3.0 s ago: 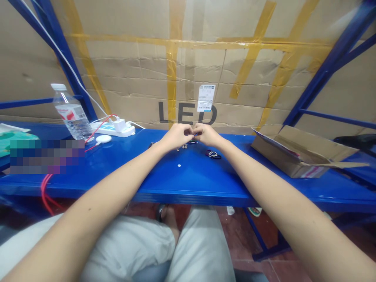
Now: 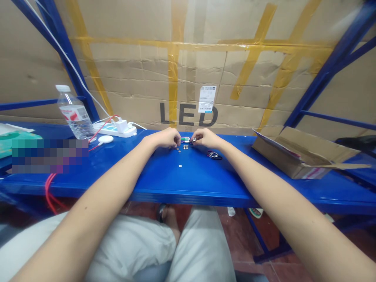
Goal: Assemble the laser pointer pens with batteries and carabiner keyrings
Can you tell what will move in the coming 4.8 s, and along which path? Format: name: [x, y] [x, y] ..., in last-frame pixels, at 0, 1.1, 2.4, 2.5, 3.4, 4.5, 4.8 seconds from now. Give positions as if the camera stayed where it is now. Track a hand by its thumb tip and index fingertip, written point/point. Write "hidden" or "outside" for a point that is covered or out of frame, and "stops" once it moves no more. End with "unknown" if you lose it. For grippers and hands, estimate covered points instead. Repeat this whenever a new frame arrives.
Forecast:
left hand: [174, 147]/[179, 148] [192, 139]/[195, 141] [187, 138]/[189, 139] [189, 138]/[191, 139] [186, 134]/[191, 135] [191, 138]/[193, 139] [190, 139]/[194, 141]
right hand: [194, 145]/[192, 142] [193, 145]/[191, 142] [193, 144]/[191, 142] [193, 145]/[191, 142] [191, 144]/[191, 140] [192, 153]/[189, 149] [191, 152]/[190, 148]

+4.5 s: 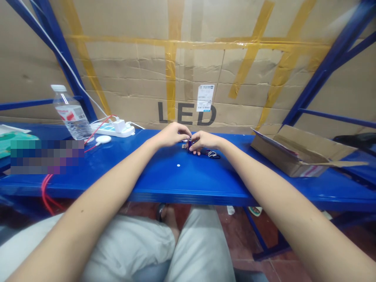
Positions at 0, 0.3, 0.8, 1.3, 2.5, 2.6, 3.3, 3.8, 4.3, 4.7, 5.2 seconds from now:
purple laser pointer pen: [190, 143] [190, 143] [188, 144] [186, 143] [186, 136] [186, 136] [189, 133] [189, 134] [189, 133] [189, 134] [187, 131]
left hand: [189, 137]/[192, 138] [189, 139]/[192, 140] [189, 139]/[189, 136] [188, 148]/[185, 148] [189, 135]/[186, 137] [190, 136]/[187, 137] [190, 133]/[190, 134] [191, 134]/[190, 135] [191, 135]/[191, 137] stops
right hand: [191, 152]/[187, 148] [189, 152]/[188, 147] [188, 141]/[190, 139] [188, 142]/[191, 139] [191, 136]/[196, 141] [191, 136]/[196, 141] [190, 133]/[197, 138] [191, 136]/[197, 140] [194, 137]/[197, 138] stops

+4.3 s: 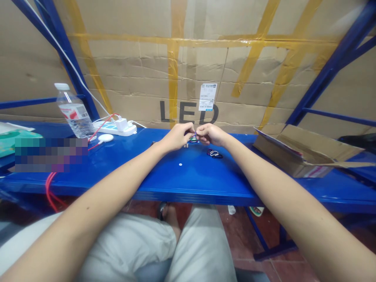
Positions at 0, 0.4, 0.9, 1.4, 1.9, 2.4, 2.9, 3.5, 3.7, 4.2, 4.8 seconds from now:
purple laser pointer pen: [191, 132] [191, 133] [189, 130] [187, 128] [180, 128] [180, 127] [182, 129] [183, 126] [182, 125] [184, 127] [187, 129]
purple carabiner keyring with end cap: [213, 153] [213, 153] [213, 153] [213, 153] [213, 153] [205, 151] [196, 147] [192, 133] [192, 131] [193, 129] hidden
left hand: [193, 134]/[193, 136] [192, 134]/[193, 137] [192, 133]/[191, 138] [189, 128]/[192, 127] [183, 128]/[186, 128] [182, 128]/[186, 128] [186, 131]/[188, 131] [191, 129]/[187, 133] [190, 128]/[186, 130] [191, 130]/[189, 130] [188, 132]/[190, 131]
right hand: [197, 136]/[199, 137] [196, 134]/[199, 136] [196, 134]/[199, 134] [196, 122]/[197, 131] [213, 149]/[208, 148] [203, 148]/[201, 148] [199, 146]/[198, 145] [190, 130]/[193, 131] [191, 130]/[190, 129] [190, 129]/[197, 128] [194, 131]/[197, 131]

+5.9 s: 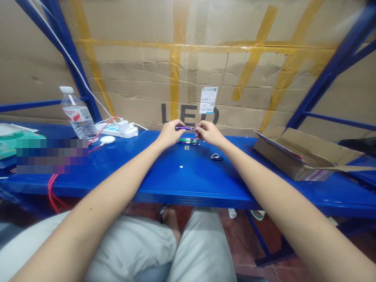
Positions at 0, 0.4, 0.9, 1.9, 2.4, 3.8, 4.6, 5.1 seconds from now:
purple laser pointer pen: [184, 128] [187, 126] [188, 131] [187, 134] [188, 132] stops
purple carabiner keyring with end cap: [197, 133] [192, 134] [199, 142] hidden hidden hidden hidden hidden
left hand: [184, 130]/[185, 128] [189, 129]/[191, 126] [183, 111]/[192, 119] [173, 111]/[187, 120] [170, 109]/[187, 121] [169, 111]/[185, 119] [166, 108]/[185, 116] [188, 131]/[188, 130]
right hand: [196, 128]/[197, 129] [190, 129]/[188, 133] [188, 135]/[184, 134] [187, 136]/[180, 133] [187, 136]/[181, 133] [188, 133]/[183, 133] [188, 133]/[184, 131] [187, 134]/[188, 129]

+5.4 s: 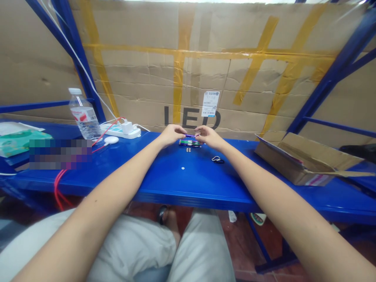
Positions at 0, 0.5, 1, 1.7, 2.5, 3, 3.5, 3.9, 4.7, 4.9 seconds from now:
black laser pointer pen: hidden hidden hidden hidden hidden [153, 151] [153, 151] [153, 148] [172, 147] [172, 148]
left hand: [185, 136]/[187, 134] [187, 129]/[186, 127] [187, 131]/[187, 131] [179, 138]/[187, 138] [174, 134]/[182, 133] [161, 150]/[161, 148] [156, 150]/[159, 147] [155, 149]/[156, 147] [174, 145]/[173, 145] [171, 144]/[173, 145]
right hand: [195, 138]/[195, 132] [197, 130]/[198, 128] [197, 133]/[195, 130] [200, 140]/[190, 139] [203, 139]/[194, 134] [202, 137]/[193, 135] [201, 139]/[194, 137] [200, 138]/[194, 137] [201, 140]/[194, 137] [202, 140]/[194, 137]

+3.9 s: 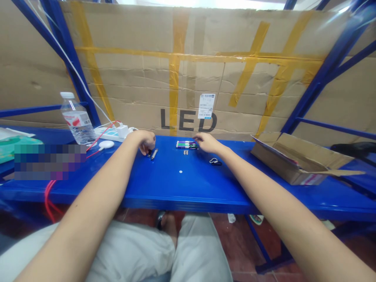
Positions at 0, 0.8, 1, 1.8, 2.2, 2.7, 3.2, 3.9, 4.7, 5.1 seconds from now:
black laser pointer pen: [150, 152] [169, 150] [169, 151] [169, 153] [169, 153] [169, 153] hidden hidden hidden hidden
silver laser pointer pen: [154, 154] [154, 154] [154, 154] [155, 154] [187, 145] [190, 142] [195, 147] [195, 146] [194, 147] [194, 149]
left hand: [152, 153]/[153, 150] [171, 148]/[171, 148] [168, 147]/[170, 148] [157, 153]/[157, 152] [188, 137]/[187, 136] [182, 143]/[183, 143] [184, 152]/[184, 153] [186, 153]/[186, 155] [180, 153]/[181, 155] [178, 154]/[182, 157]
right hand: [197, 140]/[191, 139] [199, 142]/[192, 140] [199, 143]/[191, 140] [199, 142]/[192, 139] [190, 142]/[188, 143] [197, 147]/[195, 147] [201, 152]/[199, 151] [200, 153]/[200, 150] [199, 152]/[197, 150] [198, 154]/[195, 153]

